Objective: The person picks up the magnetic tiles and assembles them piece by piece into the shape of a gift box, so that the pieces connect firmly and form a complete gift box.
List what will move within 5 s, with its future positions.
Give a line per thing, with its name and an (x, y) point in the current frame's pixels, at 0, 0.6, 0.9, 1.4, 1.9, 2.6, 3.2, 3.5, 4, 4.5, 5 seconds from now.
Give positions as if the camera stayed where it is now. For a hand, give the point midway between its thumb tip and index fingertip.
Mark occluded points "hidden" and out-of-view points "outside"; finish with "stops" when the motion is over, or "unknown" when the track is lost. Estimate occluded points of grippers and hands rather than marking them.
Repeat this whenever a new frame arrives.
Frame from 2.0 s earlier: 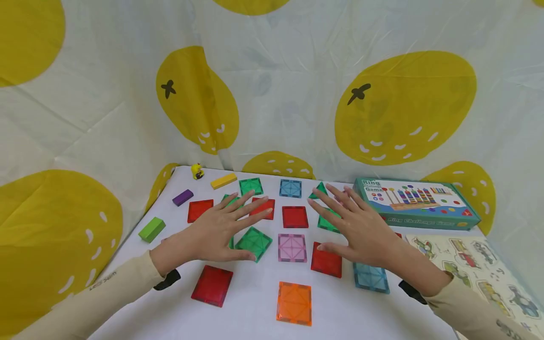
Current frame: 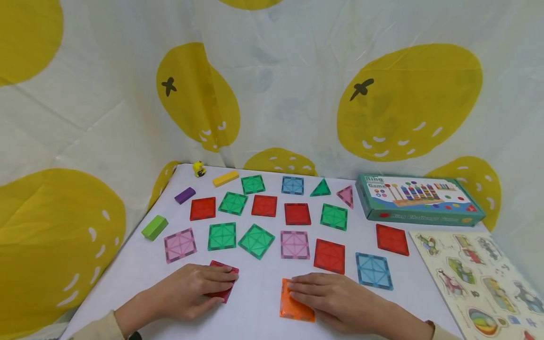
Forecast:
red square magnetic tile: (218, 281) (236, 287) (248, 289) (261, 295) stops
green square magnetic tile: (256, 242) (256, 242) (256, 242) (256, 242) (256, 242) (257, 241) (256, 248) (257, 252) (258, 258) (263, 263) (264, 263)
left hand: (235, 295) (249, 303) (264, 306) (280, 313) (280, 302) (276, 252) (274, 267) (273, 274) (273, 283) stops
right hand: (303, 308) (302, 316) (300, 316) (297, 317) (297, 319) (298, 320) (296, 317) (296, 315) (297, 313) (295, 308) (292, 265)

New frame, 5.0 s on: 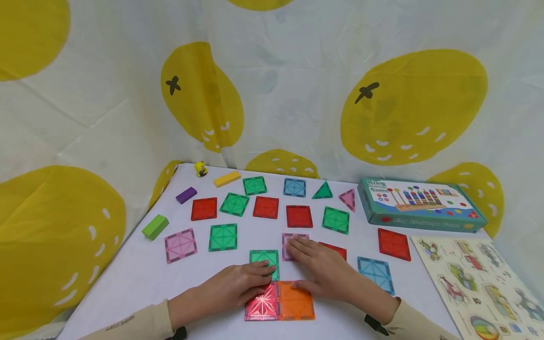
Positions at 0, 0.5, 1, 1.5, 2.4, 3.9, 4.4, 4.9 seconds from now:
pink square magnetic tile: (296, 247) (295, 251) (296, 265) (296, 265) (296, 270) stops
red square magnetic tile: (266, 208) (266, 208) (266, 208) (266, 208) (266, 208) (268, 228) (270, 236) (269, 240)
left hand: (276, 289) (276, 288) (276, 288) (278, 288) (276, 252) (281, 246) (281, 254) (282, 257)
right hand: (294, 268) (290, 274) (290, 290) (290, 291) (289, 295) stops

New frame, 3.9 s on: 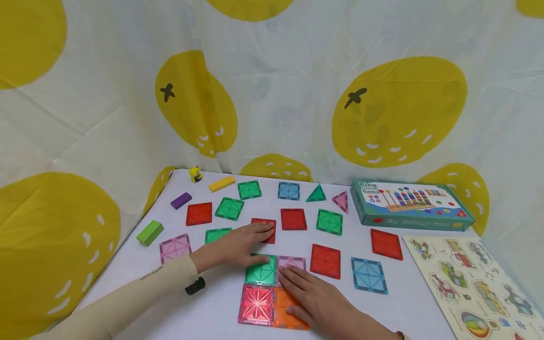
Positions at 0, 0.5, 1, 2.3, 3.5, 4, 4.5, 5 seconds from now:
red square magnetic tile: (257, 305) (257, 305) (257, 305) (257, 305) (256, 312) (255, 325) stops
orange square magnetic tile: (292, 308) (292, 308) (292, 308) (292, 308) (292, 314) (292, 326) stops
green square magnetic tile: (261, 269) (261, 269) (261, 269) (261, 269) (261, 274) (260, 287) stops
pink square magnetic tile: (292, 271) (292, 271) (292, 271) (292, 271) (292, 276) (291, 288) stops
red square magnetic tile: (263, 230) (264, 238) (264, 242) (265, 242) (264, 245) (263, 255) (262, 259) (262, 259)
red square magnetic tile: (293, 219) (293, 219) (293, 219) (292, 222) (292, 248) (291, 258) stops
left hand: (276, 248) (276, 256) (277, 259) (277, 259) (276, 263) (276, 275) (250, 248) (241, 245)
right hand: (284, 298) (284, 298) (284, 297) (287, 232) (282, 264) (281, 276) (281, 278) unknown

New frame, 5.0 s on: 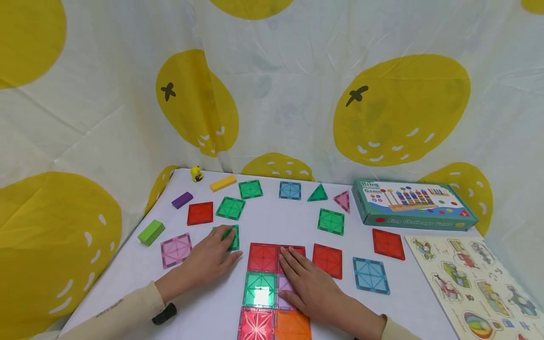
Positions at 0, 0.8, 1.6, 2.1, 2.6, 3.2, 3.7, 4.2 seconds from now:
green square magnetic tile: (225, 238) (262, 227) (286, 231) (290, 233) stops
left hand: (243, 245) (274, 233) (297, 236) (300, 239) (300, 239) (299, 240) (297, 240) (252, 217)

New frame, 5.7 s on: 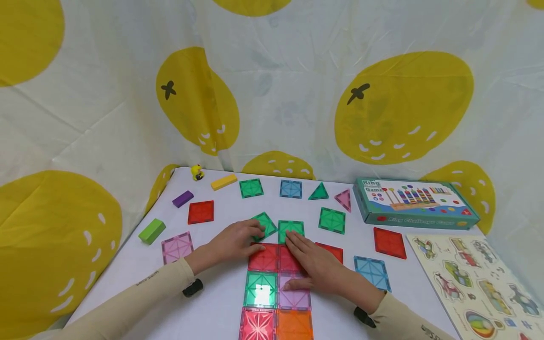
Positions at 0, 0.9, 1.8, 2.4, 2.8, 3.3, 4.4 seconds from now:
red square magnetic tile: (258, 327) (258, 327) (257, 321) (260, 301) stops
orange square magnetic tile: (295, 328) (295, 328) (294, 322) (294, 304) stops
green square magnetic tile: (261, 290) (261, 290) (261, 282) (264, 266) stops
pink square magnetic tile: (294, 291) (294, 291) (293, 284) (295, 269) stops
red square magnetic tile: (264, 258) (264, 258) (263, 252) (268, 239) stops
red square magnetic tile: (292, 259) (292, 259) (291, 252) (294, 240) stops
green square magnetic tile: (292, 232) (292, 232) (291, 227) (295, 217) stops
green square magnetic tile: (261, 227) (262, 229) (266, 226) (270, 215) stops
red square magnetic tile: (201, 212) (201, 212) (201, 212) (201, 211) (207, 214) (223, 225) (241, 237)
left hand: (270, 245) (274, 244) (268, 243) (216, 224) (218, 227) (234, 241) (250, 253)

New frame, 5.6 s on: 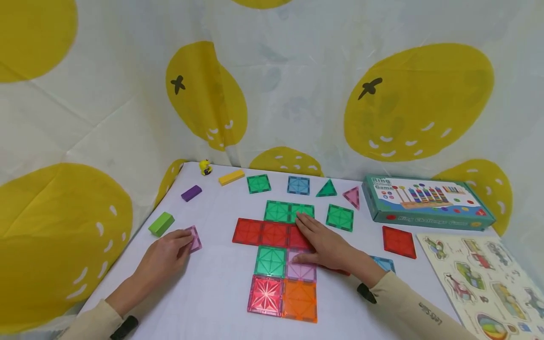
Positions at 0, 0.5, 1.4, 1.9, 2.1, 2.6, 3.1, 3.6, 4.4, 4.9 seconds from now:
pink square magnetic tile: (186, 242) (204, 251) (239, 263) stops
left hand: (195, 243) (215, 257) (249, 272) (253, 268) (259, 260) (283, 244) stops

